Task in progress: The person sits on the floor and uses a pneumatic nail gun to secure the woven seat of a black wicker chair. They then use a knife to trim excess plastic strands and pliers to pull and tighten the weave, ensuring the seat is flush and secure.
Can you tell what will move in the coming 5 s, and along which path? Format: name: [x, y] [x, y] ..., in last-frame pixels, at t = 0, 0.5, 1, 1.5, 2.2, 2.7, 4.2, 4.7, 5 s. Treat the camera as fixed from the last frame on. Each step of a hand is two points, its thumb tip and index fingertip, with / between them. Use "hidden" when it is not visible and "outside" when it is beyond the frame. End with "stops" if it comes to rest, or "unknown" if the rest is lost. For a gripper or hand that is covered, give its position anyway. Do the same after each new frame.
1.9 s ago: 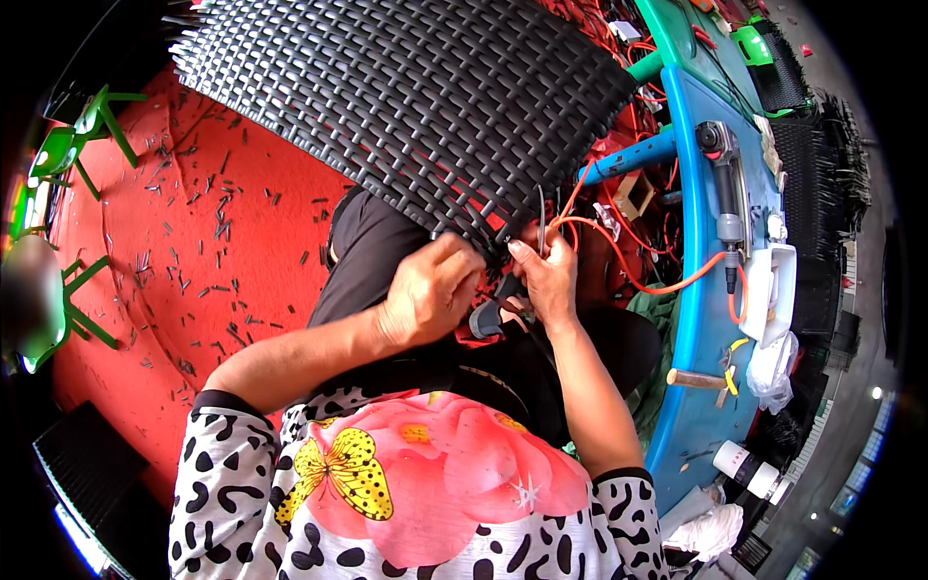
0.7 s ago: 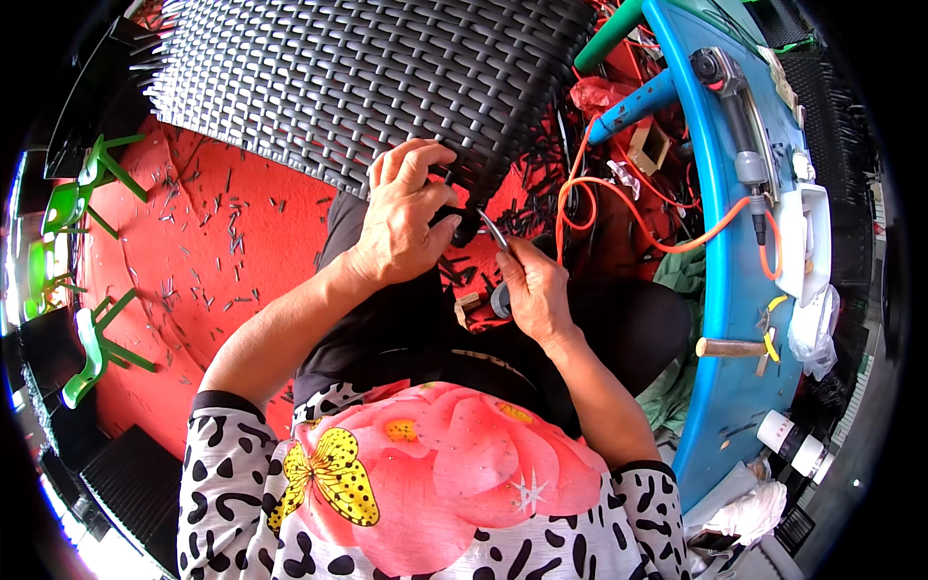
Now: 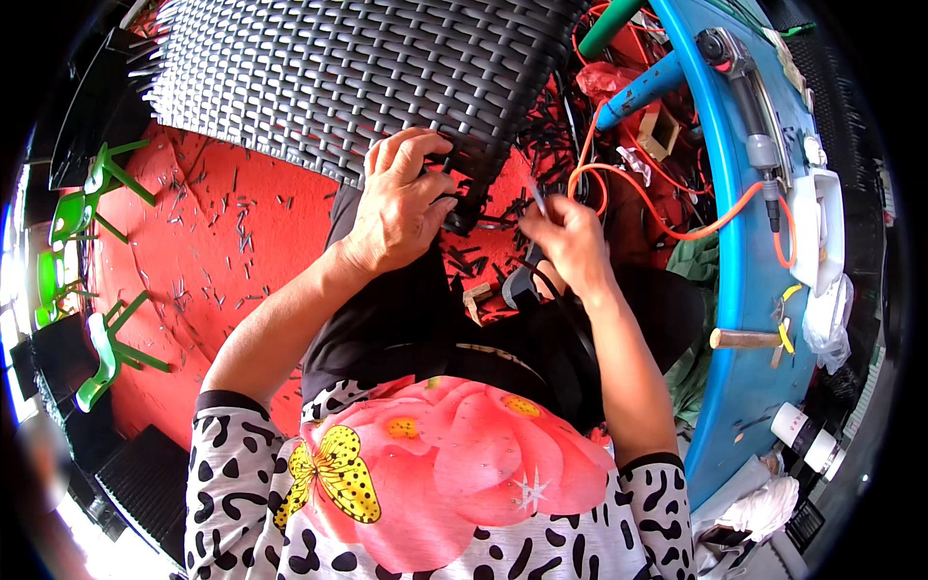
black woven wicker chair panel: [362, 80] [367, 83] [364, 76] [390, 50] [368, 38] [385, 41] [340, 57] [346, 59] [352, 60]
flat metal knife tool: [544, 215] [509, 229] [539, 221] [549, 193] [765, 366] [758, 381] stops
yellow-handled pliers: [784, 315] [784, 315] [784, 315] [784, 315] [784, 315] [784, 315] [503, 256] [519, 254] [529, 258]
left hand: [445, 205]/[448, 190] [436, 201]/[453, 183] [436, 193]/[451, 175] [491, 208]/[500, 199] [482, 207]/[495, 199] [481, 208]/[490, 192] [493, 216]/[502, 213] [505, 214]/[511, 208] [507, 226]/[513, 223]
right hand: [521, 218]/[529, 223] [487, 195]/[477, 183] [518, 194]/[514, 171] [518, 198]/[524, 191] [757, 349]/[765, 349] [764, 365]/[773, 357] [489, 305]/[493, 302] [485, 280]/[540, 206] [493, 282]/[537, 216]

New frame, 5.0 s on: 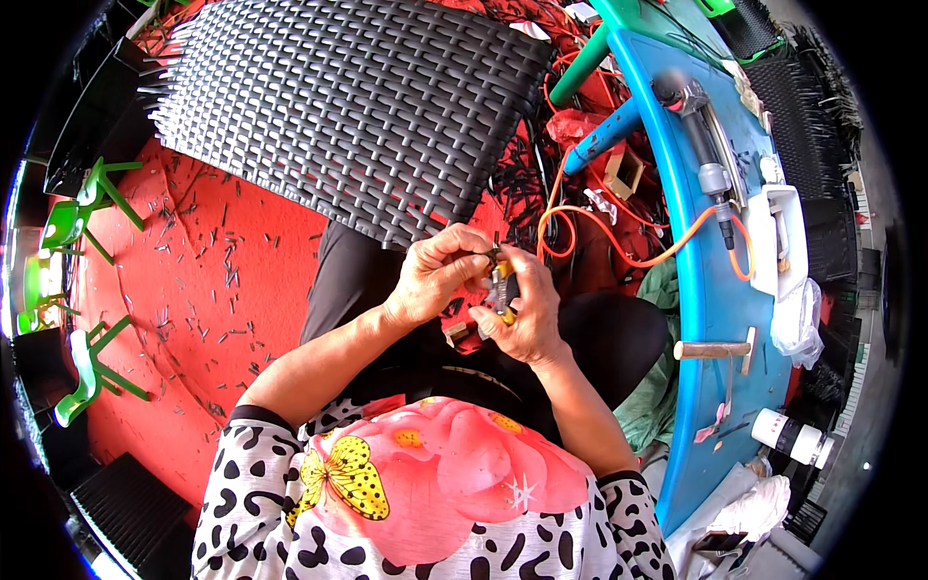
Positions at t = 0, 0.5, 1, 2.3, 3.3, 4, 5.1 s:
black woven wicker chair panel: [352, 109] [359, 110] [364, 111] [357, 113] [370, 107] [381, 110] [434, 86]
yellow-handled pliers: [502, 287] [509, 284] [509, 283] [749, 281] [741, 312] stops
left hand: [482, 259]/[488, 257] [475, 260]/[482, 261] [479, 260]/[483, 268] [478, 274]/[494, 267] [407, 229]/[425, 217] [415, 224]/[434, 210] [488, 216]/[513, 205]
right hand: [470, 311]/[508, 250] [484, 296]/[516, 266] [482, 293]/[514, 265] [738, 284]/[754, 276] [466, 268]/[476, 262] [486, 239]/[484, 249] [512, 226]/[519, 228]

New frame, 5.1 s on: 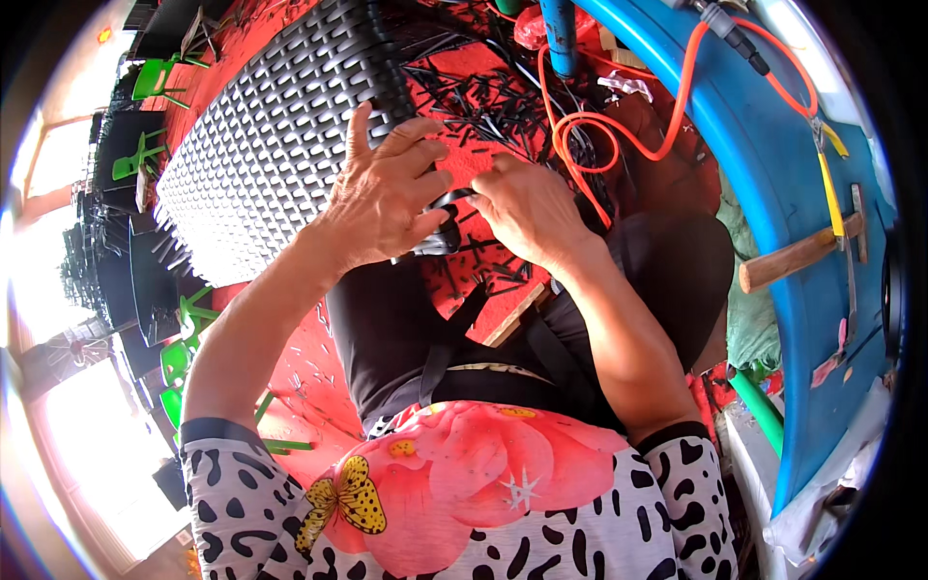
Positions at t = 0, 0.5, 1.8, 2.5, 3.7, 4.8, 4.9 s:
black woven wicker chair panel: [278, 152] [297, 128] [301, 108] [297, 114] [289, 149] [302, 170] [301, 171]
left hand: [427, 206]/[444, 180] [425, 199]/[447, 165] [425, 196]/[463, 179] [420, 204]/[427, 197] [416, 221]/[415, 217] [442, 242]/[434, 200] [444, 245]/[436, 198]
right hand: [473, 194]/[486, 189] [454, 188]/[450, 181] [449, 202]/[453, 189] [461, 200]/[459, 186] [452, 207]/[446, 191] [466, 200]/[478, 199] [467, 198]/[478, 196]

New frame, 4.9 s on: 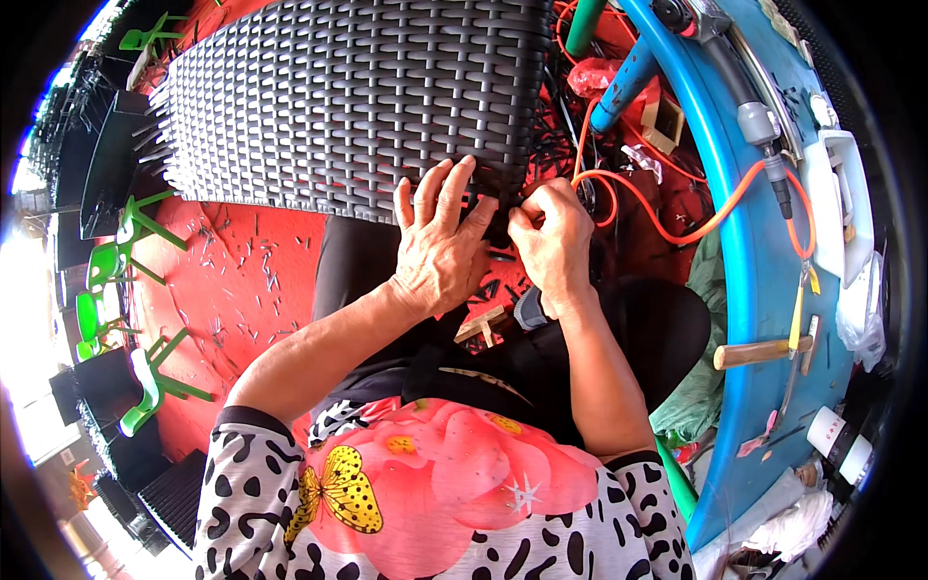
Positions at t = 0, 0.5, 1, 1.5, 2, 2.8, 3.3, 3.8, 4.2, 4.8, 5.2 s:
black woven wicker chair panel: [362, 110] [360, 116] [352, 118] [354, 120] [347, 109] [354, 108] [373, 108] [339, 70] [325, 50] [343, 44] [350, 68]
left hand: [473, 245]/[488, 199] [487, 247]/[487, 198] [484, 249]/[482, 200] [476, 257]/[488, 206] [484, 252]/[493, 203] [504, 262]/[491, 204] [454, 247]/[476, 208] [403, 226]/[418, 165] [414, 199]/[397, 111] [425, 199]/[448, 153] [435, 201]/[435, 187]
right hand: [515, 210]/[530, 213] [501, 205]/[521, 200] [515, 208]/[524, 200] [505, 205]/[524, 168] [516, 185]/[488, 172] [536, 185]/[479, 172] [509, 197]/[473, 174] [457, 175]/[416, 139] [473, 158]/[434, 110] [478, 125]/[465, 91] [449, 149]/[454, 117]

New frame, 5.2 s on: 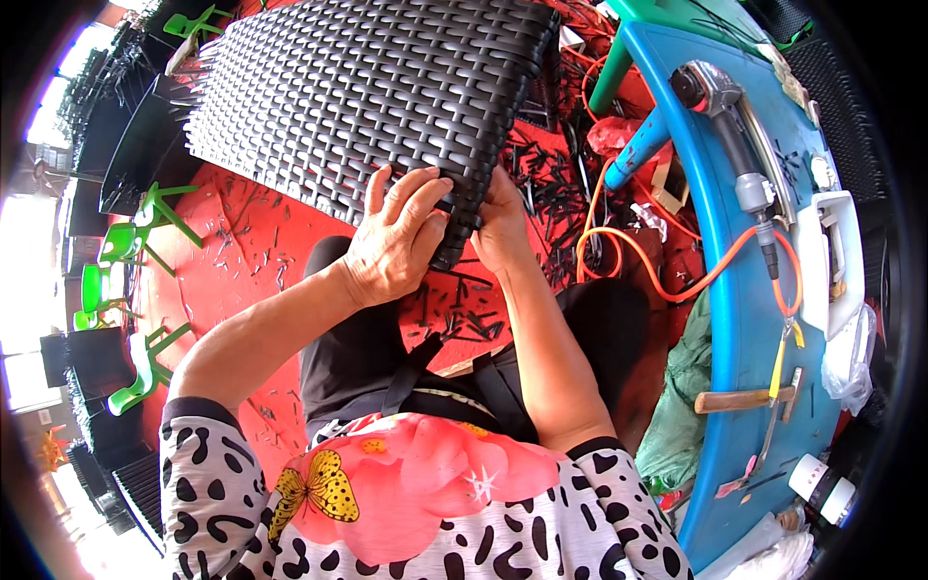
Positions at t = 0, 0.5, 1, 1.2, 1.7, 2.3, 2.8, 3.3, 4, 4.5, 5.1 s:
black woven wicker chair panel: [374, 104] [361, 153] [360, 153] [361, 150] [355, 153] [347, 161] [351, 161] [353, 163] [350, 156] [353, 149] [357, 150]
left hand: [434, 235]/[435, 222] [411, 293]/[419, 275] [446, 284]/[435, 268] [445, 276]/[427, 268] [422, 302]/[416, 270] [413, 313]/[412, 267] [415, 309]/[414, 268] [418, 308]/[417, 273] [409, 306]/[411, 281] [409, 308]/[422, 281] [406, 301]/[413, 279]
right hand: [453, 190]/[461, 161] [440, 235]/[436, 203] [430, 251]/[423, 224] [426, 251]/[419, 225] [432, 242]/[418, 226] [426, 238]/[423, 220] [444, 231]/[445, 221] [446, 274]/[444, 269] [433, 283]/[433, 275] [431, 284]/[429, 274] [430, 287]/[426, 270]

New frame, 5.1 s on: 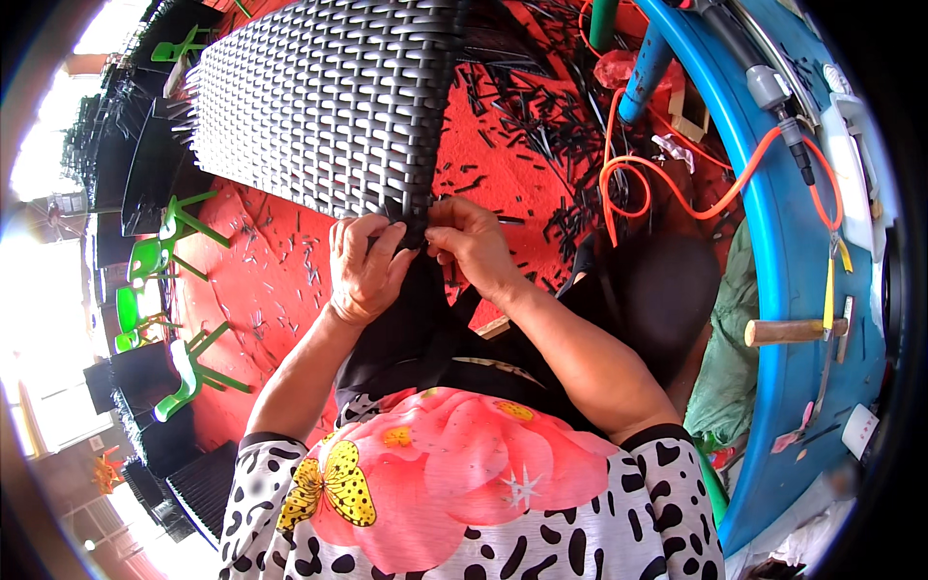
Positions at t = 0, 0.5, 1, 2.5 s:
left hand: [404, 251]/[402, 224] [399, 248]/[397, 202] [391, 216]/[397, 205] [405, 244]/[398, 232]
right hand: [427, 232]/[422, 216] [421, 219]/[426, 218] [419, 224]/[428, 217] [432, 220]/[438, 166]

